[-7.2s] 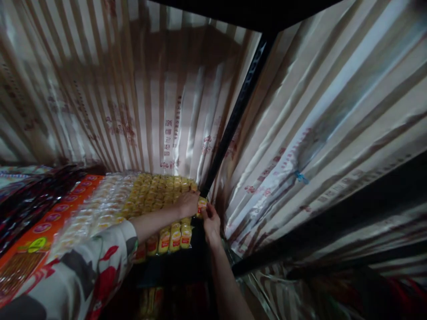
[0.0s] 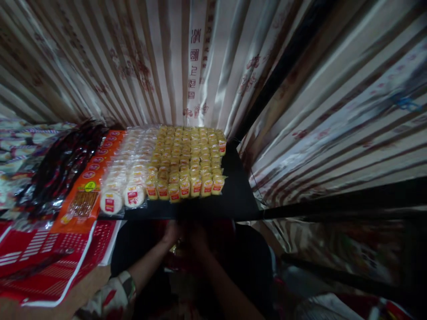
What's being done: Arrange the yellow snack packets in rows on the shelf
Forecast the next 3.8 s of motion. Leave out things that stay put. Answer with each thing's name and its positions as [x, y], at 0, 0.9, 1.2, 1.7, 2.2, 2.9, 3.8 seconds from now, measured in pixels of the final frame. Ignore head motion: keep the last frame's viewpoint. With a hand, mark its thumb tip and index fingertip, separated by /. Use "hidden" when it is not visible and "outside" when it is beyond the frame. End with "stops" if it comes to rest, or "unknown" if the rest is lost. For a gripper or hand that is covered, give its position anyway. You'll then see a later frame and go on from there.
yellow snack packet: hidden [205, 236] [211, 234] [229, 213] [240, 157] [229, 150] [226, 151]
right hand: [186, 226]/[184, 221] [212, 247]/[220, 226] [224, 240]/[224, 226] [236, 219]/[234, 196] [248, 158]/[247, 149] [230, 152]/[230, 147] [225, 153]/[224, 146]

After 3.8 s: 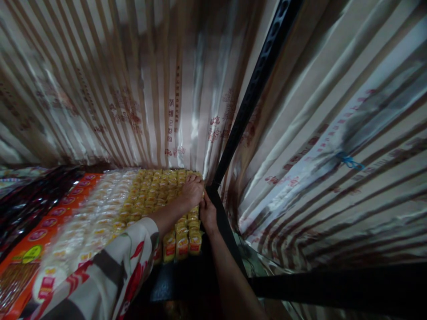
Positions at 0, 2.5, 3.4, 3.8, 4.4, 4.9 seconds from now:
yellow snack packet: hidden hidden outside outside [211, 305] [216, 236]
left hand: [202, 189]/[202, 188] outside unknown
right hand: [202, 198]/[201, 189] outside outside outside/[194, 312] [229, 309]/[227, 276] [220, 242]/[225, 217]

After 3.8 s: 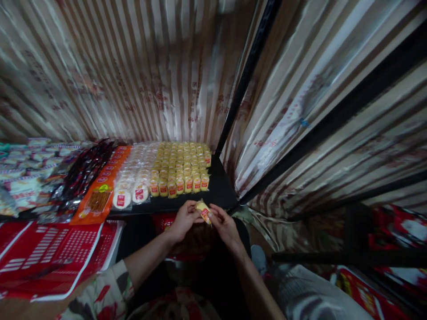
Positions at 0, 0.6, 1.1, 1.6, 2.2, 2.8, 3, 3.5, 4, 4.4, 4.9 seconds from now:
yellow snack packet: [204, 212] [219, 197] [222, 166] [216, 161] [213, 162] [212, 162] [211, 162] [213, 158] hidden hidden hidden
left hand: [204, 211]/[201, 206] [216, 202]/[213, 198] [222, 168]/[222, 159] [214, 161]/[216, 158] [212, 160]/[211, 156] stops
right hand: [209, 214]/[209, 206] [228, 193]/[228, 188] [225, 165]/[227, 157] [217, 162]/[218, 157] [212, 163]/[213, 159] [211, 166]/[212, 159] [210, 166]/[212, 159] [218, 157]/[213, 156] [217, 152]/[209, 153] [216, 150]/[207, 151] [226, 155]/[217, 153]

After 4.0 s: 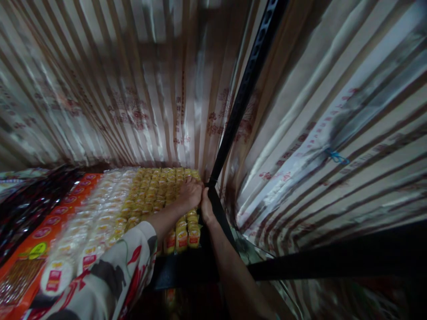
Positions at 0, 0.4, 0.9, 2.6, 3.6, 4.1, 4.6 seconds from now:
yellow snack packet: hidden hidden hidden hidden [162, 304] [184, 304] [214, 214]
right hand: [209, 186]/[199, 184] [208, 182]/[197, 181] [221, 191]/[210, 185] [172, 309]/[166, 306] outside/[159, 319] outside/[183, 316] [215, 232]/[215, 218]

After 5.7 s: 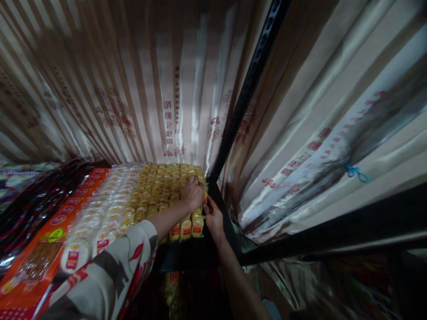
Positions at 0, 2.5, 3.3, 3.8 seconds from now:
yellow snack packet: hidden hidden [182, 312] [203, 279]
left hand: [202, 193]/[202, 191] outside [170, 317]/[175, 300] [197, 299]/[195, 286]
right hand: [204, 204]/[205, 195] outside/[170, 308] [190, 302]/[188, 292] [204, 289]/[204, 266]

